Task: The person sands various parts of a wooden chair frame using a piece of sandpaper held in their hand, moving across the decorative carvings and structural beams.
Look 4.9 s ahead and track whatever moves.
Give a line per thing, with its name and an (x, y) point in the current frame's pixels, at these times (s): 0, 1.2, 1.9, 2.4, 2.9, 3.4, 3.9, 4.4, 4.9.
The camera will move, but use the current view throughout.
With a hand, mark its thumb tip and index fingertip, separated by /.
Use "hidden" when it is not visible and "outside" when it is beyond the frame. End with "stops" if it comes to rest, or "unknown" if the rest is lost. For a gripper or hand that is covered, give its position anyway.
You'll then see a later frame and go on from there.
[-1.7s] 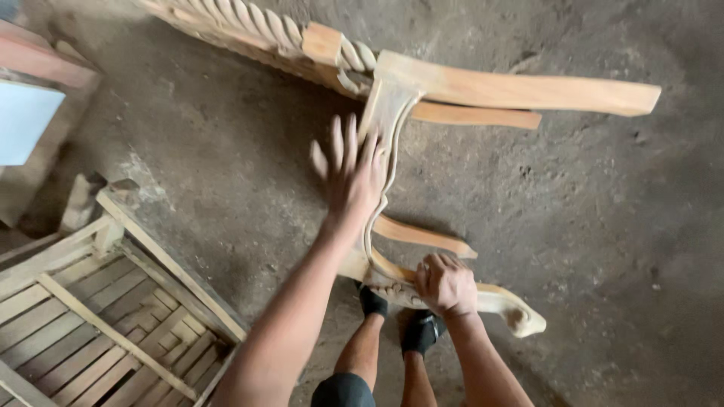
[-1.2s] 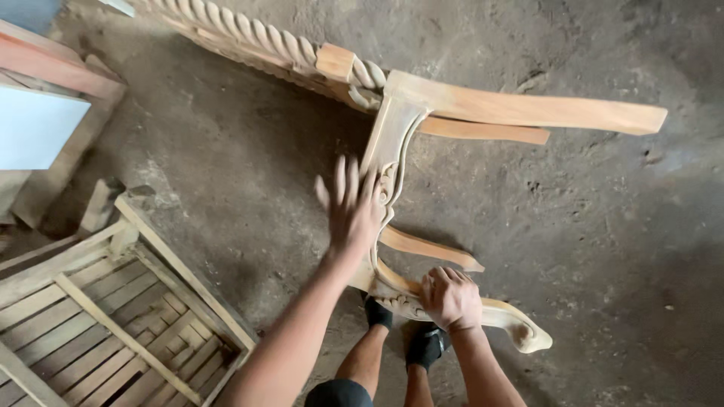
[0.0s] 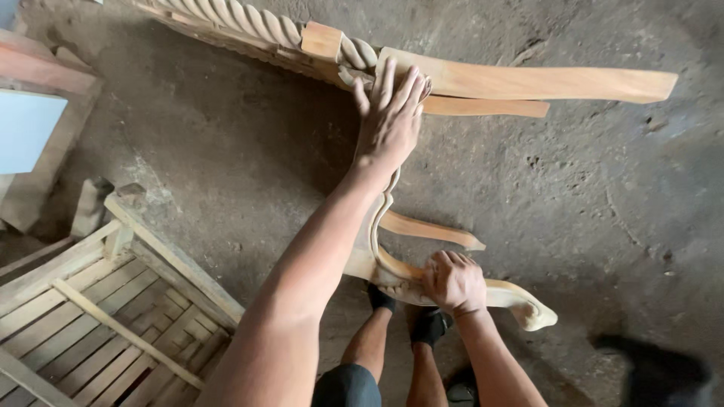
piece of sandpaper: (412, 86) (378, 80) (329, 295) (387, 275) (425, 137) (421, 121) (421, 105) (427, 142) (426, 112)
left hand: (412, 121)/(413, 96) (391, 123)/(383, 97) (337, 303)/(332, 281) (385, 324)/(376, 279) (378, 100)/(379, 23) (370, 112)/(392, 34) (361, 116)/(391, 41) stops
right hand: (429, 266)/(437, 264) (431, 260)/(437, 261) (420, 272)/(427, 268) (384, 286)/(382, 269) (428, 143)/(440, 132) (418, 122)/(425, 117) (419, 109)/(427, 102) (412, 142)/(427, 126) (410, 128)/(438, 111)

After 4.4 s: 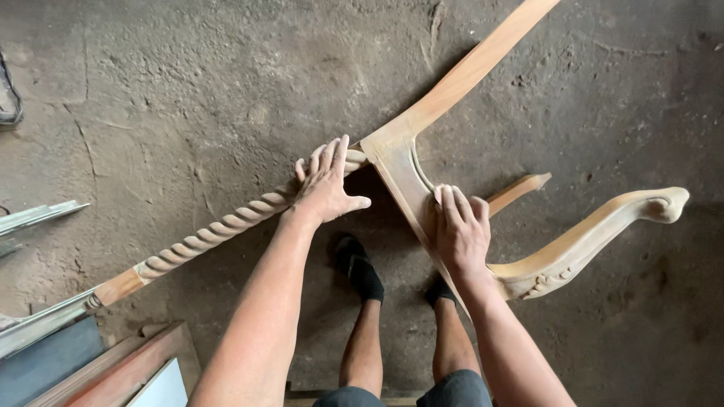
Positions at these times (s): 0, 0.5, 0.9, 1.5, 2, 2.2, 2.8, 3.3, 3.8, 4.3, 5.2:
piece of sandpaper: (439, 196) (417, 172) (412, 162) (454, 199) (449, 179) (422, 151) (458, 211) (494, 194) (443, 210) (444, 207) (437, 207)
right hand: (427, 204)/(429, 186) (414, 191)/(427, 166) (403, 176)/(417, 153) (450, 200)/(462, 195) (441, 180)/(450, 182) (424, 167)/(436, 169) (446, 205)/(455, 204) (487, 181)/(494, 181) (434, 225)/(443, 208) (431, 231)/(443, 211) (441, 222)/(443, 199)

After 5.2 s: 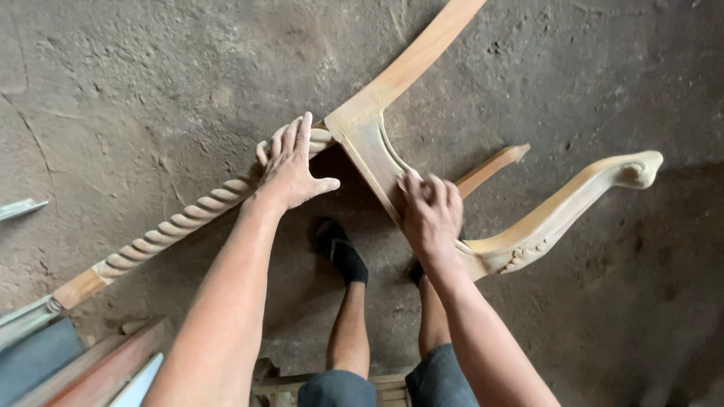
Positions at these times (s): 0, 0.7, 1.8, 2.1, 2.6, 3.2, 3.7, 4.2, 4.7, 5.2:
piece of sandpaper: (411, 180) (416, 262) (368, 201) (349, 176) (339, 184) (335, 193) (374, 209) (382, 204) (345, 154) (351, 175)
left hand: (334, 184)/(302, 109) (429, 272)/(425, 262) (358, 192)/(362, 203) (354, 171)/(345, 189) (350, 192)/(346, 201) (341, 195)/(347, 207) (374, 203)/(375, 206) (379, 195)/(379, 202) (353, 147)/(357, 158) (349, 175)/(347, 188)
right hand: (415, 195)/(416, 171) (431, 298)/(429, 272) (480, 226)/(479, 210) (481, 225)/(479, 210) (483, 224)/(481, 204) (483, 221)/(481, 200) (487, 220)/(483, 200) (484, 215)/(479, 193) stops

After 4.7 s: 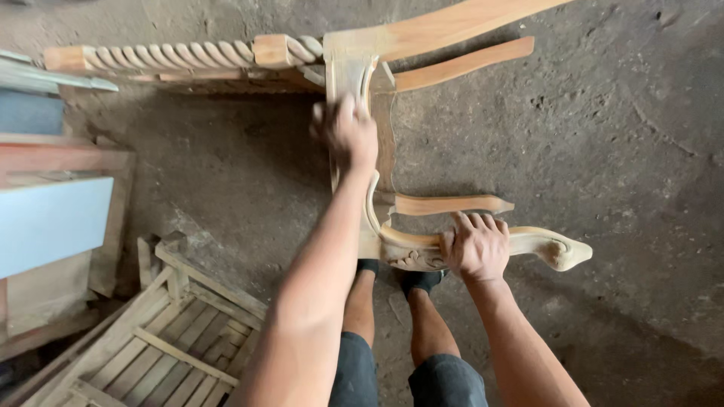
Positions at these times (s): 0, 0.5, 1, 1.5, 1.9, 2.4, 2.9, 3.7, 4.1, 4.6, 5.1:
piece of sandpaper: (352, 106) (346, 126) (339, 134) (342, 132) (339, 98) (349, 106) (346, 119) (309, 54) (360, 175) (371, 117) (366, 66)
left hand: (362, 104)/(360, 116) (345, 125)/(337, 135) (342, 131)/(337, 135) (345, 124)/(336, 132) (344, 96)/(338, 111) (357, 96)/(346, 110) (346, 124)/(344, 111) (322, 76)/(315, 39) (368, 175)/(373, 150) (380, 139)/(379, 109) (371, 89)/(374, 82)

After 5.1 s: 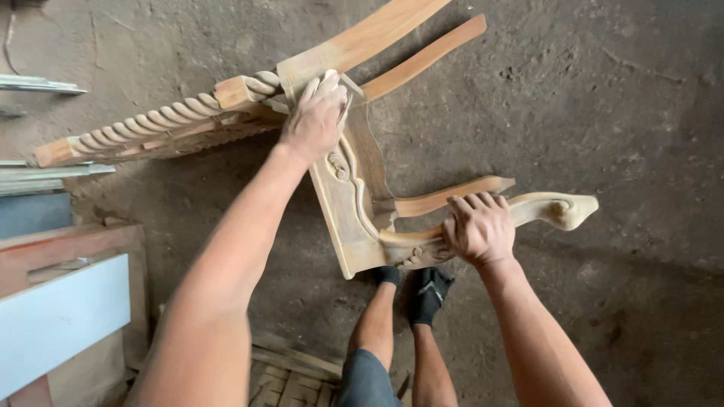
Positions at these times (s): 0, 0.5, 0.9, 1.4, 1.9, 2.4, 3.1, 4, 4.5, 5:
piece of sandpaper: (336, 88) (338, 146) (329, 122) (334, 80) (374, 261) (480, 246) (568, 194) (324, 91) (324, 140) (361, 139)
left hand: (345, 108)/(347, 101) (351, 159)/(340, 134) (348, 156)/(337, 134) (351, 107)/(341, 86) (378, 260)/(381, 254) (489, 262)/(477, 244) (505, 268)/(454, 259) (325, 206)/(303, 209) (321, 200)/(302, 211) (327, 194)/(305, 212)
right hand: (450, 217)/(453, 199) (449, 219)/(453, 201) (455, 222)/(455, 206) (469, 222)/(467, 207) (476, 229)/(476, 213) (481, 256)/(485, 225) (539, 206)/(524, 190) (329, 125)/(308, 120) (337, 148)/(315, 137) (370, 160)/(349, 150)

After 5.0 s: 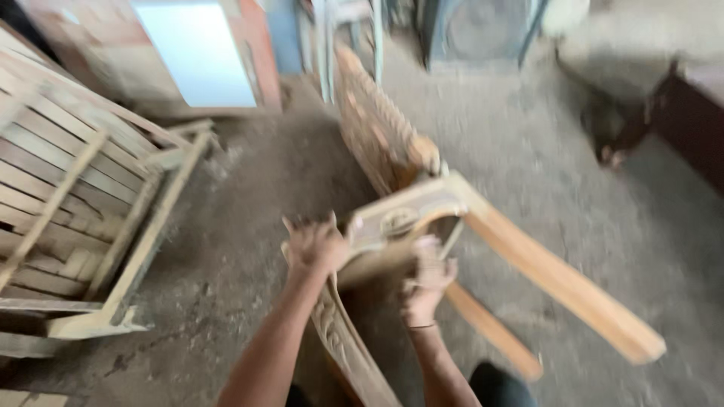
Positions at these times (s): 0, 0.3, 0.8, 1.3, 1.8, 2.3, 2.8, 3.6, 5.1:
piece of sandpaper: (425, 249) (377, 242) (423, 218) (412, 225) (436, 210) (404, 239) (449, 200) (439, 207) (434, 209)
left hand: (360, 222)/(329, 208) (358, 223)/(331, 214) (356, 223)/(335, 222) (360, 216)/(338, 206) (362, 217)/(337, 210) (362, 216)/(340, 208) (356, 216)/(334, 207) (335, 210)/(330, 197) (361, 219)/(327, 222)
right hand: (404, 264)/(411, 238) (374, 258)/(368, 237) (404, 235)/(406, 214) (406, 237)/(402, 222) (430, 222)/(429, 201) (401, 239)/(394, 219) (424, 209)/(427, 202) (411, 219)/(413, 211) (420, 221)/(414, 202)

